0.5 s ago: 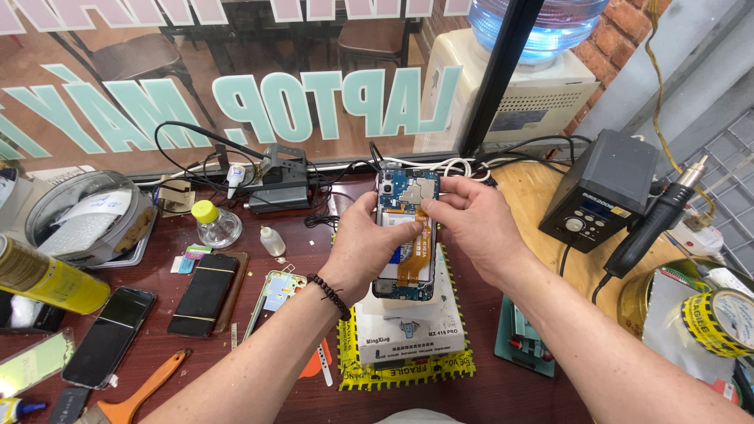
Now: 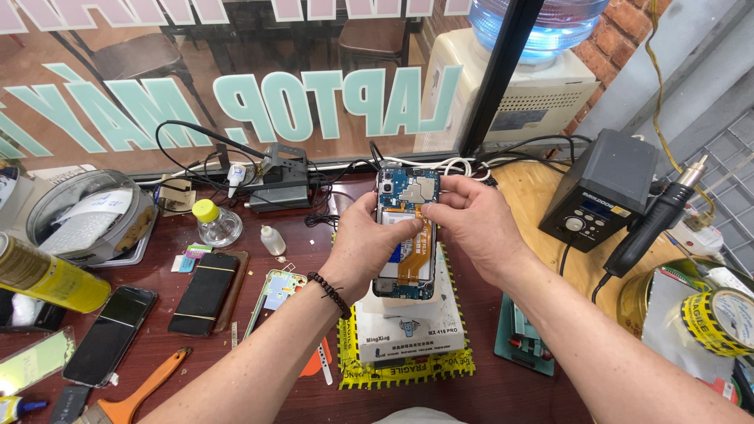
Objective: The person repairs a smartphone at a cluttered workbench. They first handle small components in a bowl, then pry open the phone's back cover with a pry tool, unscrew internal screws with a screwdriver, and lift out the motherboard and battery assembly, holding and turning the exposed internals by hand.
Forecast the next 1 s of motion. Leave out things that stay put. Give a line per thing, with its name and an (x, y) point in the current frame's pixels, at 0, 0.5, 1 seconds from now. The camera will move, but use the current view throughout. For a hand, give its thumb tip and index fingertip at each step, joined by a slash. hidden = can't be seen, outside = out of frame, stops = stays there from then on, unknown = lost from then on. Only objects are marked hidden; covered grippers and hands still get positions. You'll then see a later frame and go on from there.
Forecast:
left hand: (420, 224)/(408, 207) (415, 214)/(409, 207) (411, 208)/(406, 209)

